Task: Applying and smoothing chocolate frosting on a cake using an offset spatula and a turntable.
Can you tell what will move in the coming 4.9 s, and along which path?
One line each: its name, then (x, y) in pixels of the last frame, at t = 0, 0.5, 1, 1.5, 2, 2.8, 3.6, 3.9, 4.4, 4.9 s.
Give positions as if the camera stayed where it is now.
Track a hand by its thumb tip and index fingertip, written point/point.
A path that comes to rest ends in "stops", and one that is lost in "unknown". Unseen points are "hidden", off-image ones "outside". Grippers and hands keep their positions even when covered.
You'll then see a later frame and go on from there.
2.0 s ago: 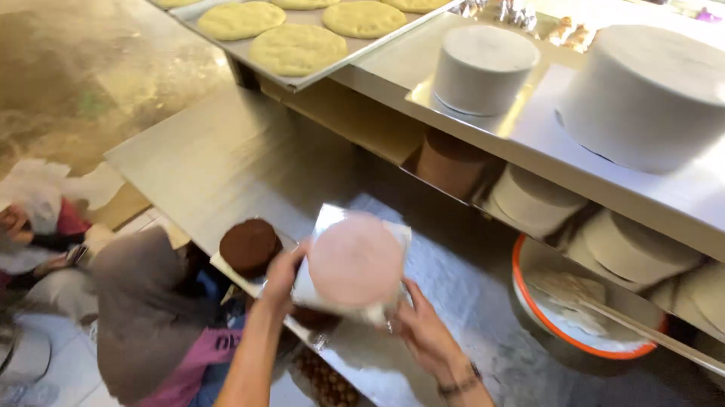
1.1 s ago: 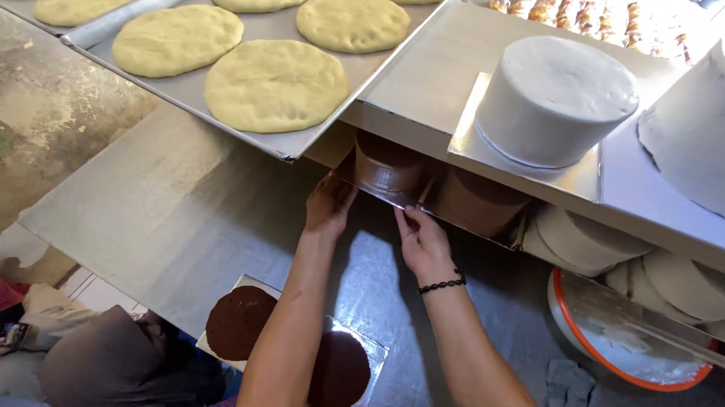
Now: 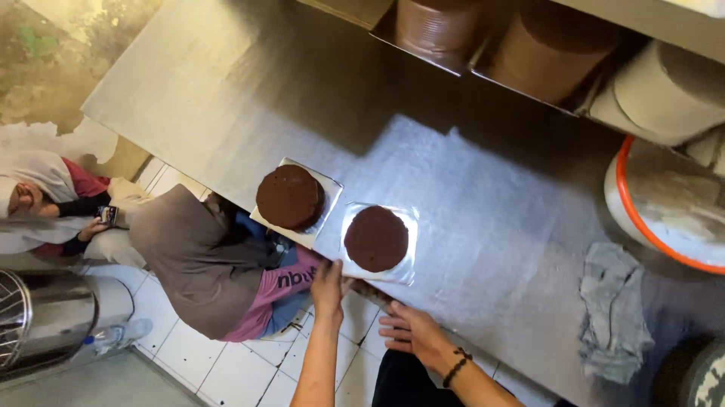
round chocolate sponge cake on foil board: (376, 239) (374, 295) (607, 384) outside stops
left hand: (337, 261)/(335, 255) (344, 339)/(337, 309) (511, 371)/(516, 330) (630, 387)/(611, 365) outside outside outside outside (569, 384)/(563, 374) (684, 332)/(688, 308)
right hand: (396, 305)/(389, 313) (434, 310)/(420, 308) outside outside outside outside outside outside outside outside

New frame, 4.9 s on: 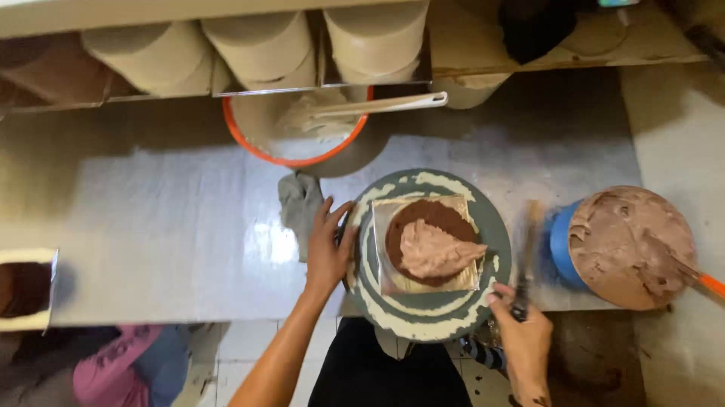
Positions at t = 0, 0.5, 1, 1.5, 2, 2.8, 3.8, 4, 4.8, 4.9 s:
worn grey-green cake turntable: (427, 256) (424, 262) (417, 272) (415, 263) (421, 266) (423, 270) (421, 266) (419, 264) (423, 271) (423, 270)
black-handled metal icing spatula: (527, 262) (511, 267) (491, 292) (484, 323) (530, 337) (486, 348) (519, 348) (523, 335) (497, 358) (493, 372)
left hand: (352, 225)/(346, 204) (365, 216)/(364, 202) (359, 284)/(339, 258) (363, 297)/(346, 275) (366, 313)/(361, 293) (378, 325)/(372, 305) (354, 305)/(353, 288) (372, 319)/(370, 307) (371, 320)/(383, 316) (367, 317)/(380, 314)
right hand: (492, 298)/(497, 290) (484, 308)/(490, 301) (559, 337)/(517, 302) (531, 370)/(513, 335) (536, 372)/(524, 335) (528, 393)/(515, 358) (554, 401)/(537, 371) (550, 396)/(542, 358) outside/(515, 372) outside/(510, 372)

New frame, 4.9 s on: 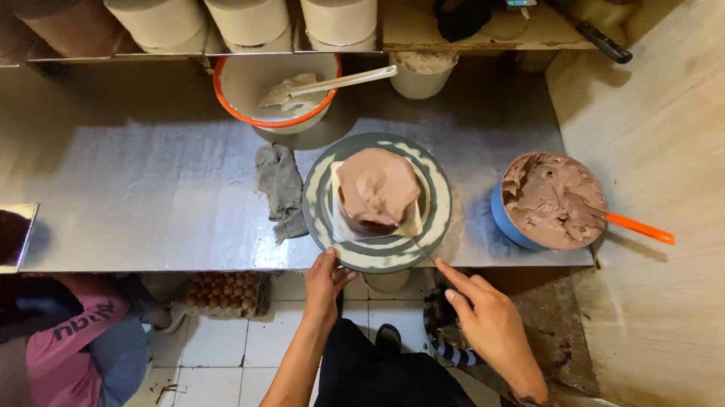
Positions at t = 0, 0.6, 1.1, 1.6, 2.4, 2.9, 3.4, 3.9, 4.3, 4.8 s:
black-handled metal icing spatula: (424, 249) (444, 229) (440, 235) (434, 233) (428, 232) (426, 236) (421, 233) (417, 236) stops
left hand: (329, 250)/(341, 252) (340, 259)/(350, 261) (321, 250)/(334, 249) (343, 256)/(353, 267) (355, 267)/(364, 274) (355, 265)/(363, 272) (353, 267)/(356, 276) (380, 297)/(387, 304) (395, 307)/(401, 318) (391, 303)/(399, 304)
right hand: (449, 293)/(441, 257) (472, 288)/(464, 257) (469, 291)/(458, 258) (466, 290)/(455, 258) (455, 292)/(447, 257) (451, 293)/(445, 257) (447, 293)/(441, 255) (441, 293)/(436, 255) (438, 292)/(432, 255) (434, 292)/(430, 254)

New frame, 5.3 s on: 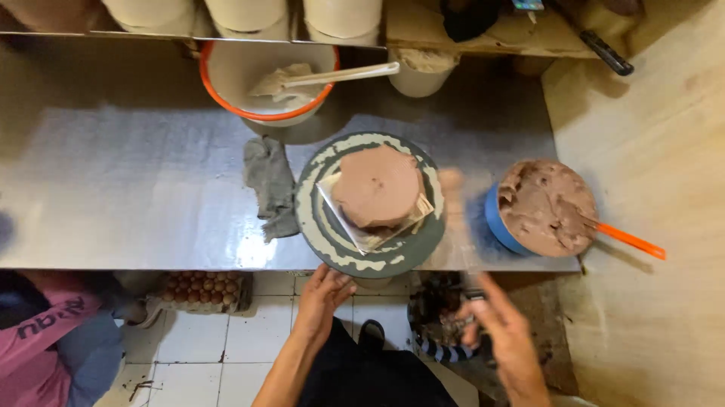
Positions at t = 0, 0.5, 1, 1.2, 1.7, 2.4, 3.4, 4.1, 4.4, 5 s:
worn grey-green cake turntable: (370, 205) (392, 209) (392, 209) (392, 209) (372, 214) (366, 218) (369, 210) (379, 211) (377, 207) (399, 220)
black-handled metal icing spatula: (462, 243) (596, 311) (624, 287) (607, 292) (562, 220) (378, 170) (360, 202) (360, 194) (347, 194) (474, 238)
left hand: (339, 281)/(342, 259) (374, 314)/(383, 305) (357, 293)/(364, 280) (362, 293)/(369, 282) (358, 283)/(365, 275) (356, 268)/(358, 250) (356, 264)/(364, 250) (381, 259)/(378, 251) (360, 247)/(355, 235) (350, 184)/(352, 172)
right hand: (480, 305)/(480, 278) (621, 368)/(635, 354) (642, 292)/(637, 287) (638, 305)/(630, 301) (615, 236)/(604, 232) (392, 181)/(378, 159) (389, 189)/(361, 182) (385, 184)/(382, 166) (387, 186)/(378, 169) (447, 277)/(455, 272)

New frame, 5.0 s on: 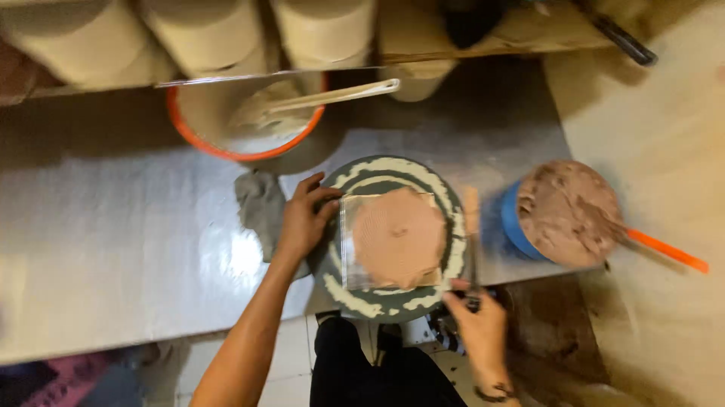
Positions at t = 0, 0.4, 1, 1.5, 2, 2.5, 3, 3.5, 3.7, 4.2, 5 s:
worn grey-green cake turntable: (392, 240) (382, 245) (375, 241) (375, 241) (387, 245) (387, 239) (384, 233) (384, 233) (380, 231) (386, 229) (389, 234)
black-handled metal icing spatula: (472, 251) (445, 249) (630, 254) (589, 272) (551, 233) (335, 248) (338, 246) (328, 237) (342, 257) (350, 252) (350, 263)
left hand: (336, 206)/(336, 192) (333, 199)/(333, 192) (290, 266)/(283, 252) (303, 286)/(309, 273) (329, 274)/(326, 261) (329, 265)/(334, 261) (334, 268)/(338, 264) (326, 257)/(330, 252) (315, 247)/(315, 240) (362, 280)/(358, 271) (355, 283)/(356, 273)
right hand: (448, 296)/(455, 288) (434, 287)/(437, 284) (635, 271)/(632, 269) (620, 295)/(606, 295) (634, 230)/(607, 214) (370, 241)/(355, 219) (370, 232)/(362, 209) (365, 234)/(341, 220) (377, 240)/(380, 222) (381, 235)/(373, 221) (384, 250)/(384, 232)

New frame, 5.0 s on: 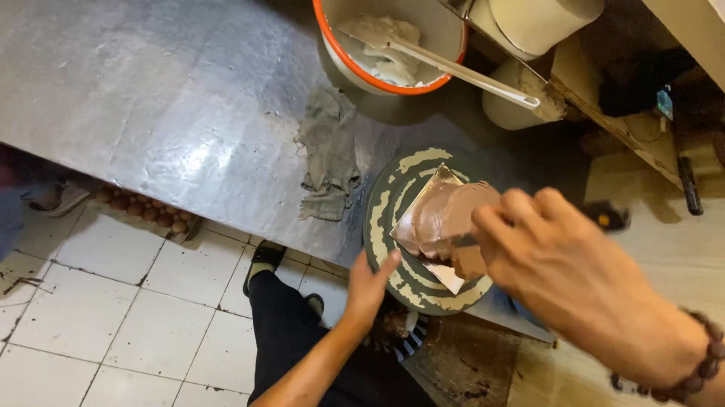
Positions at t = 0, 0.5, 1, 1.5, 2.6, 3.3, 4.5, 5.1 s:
worn grey-green cake turntable: (434, 231) (431, 229) (419, 231) (420, 226) (430, 226) (428, 219) (432, 221) (433, 225)
black-handled metal icing spatula: (467, 240) (466, 237) (668, 359) (575, 341) (472, 236) (468, 195) (475, 204) (474, 218)
left hand: (397, 255)/(394, 247) (394, 265)/(395, 253) (344, 251)/(351, 240) (344, 255)/(348, 244) (381, 270)/(382, 253) (398, 273)/(398, 259) (388, 260)/(389, 245) (387, 265)/(389, 251)
right hand: (520, 247)/(526, 232) (523, 244)/(486, 225) (694, 390)/(687, 373) (588, 350)/(586, 345) (525, 249)/(501, 213) (507, 208)/(496, 184) (526, 218)/(507, 190) (528, 234)/(498, 198)

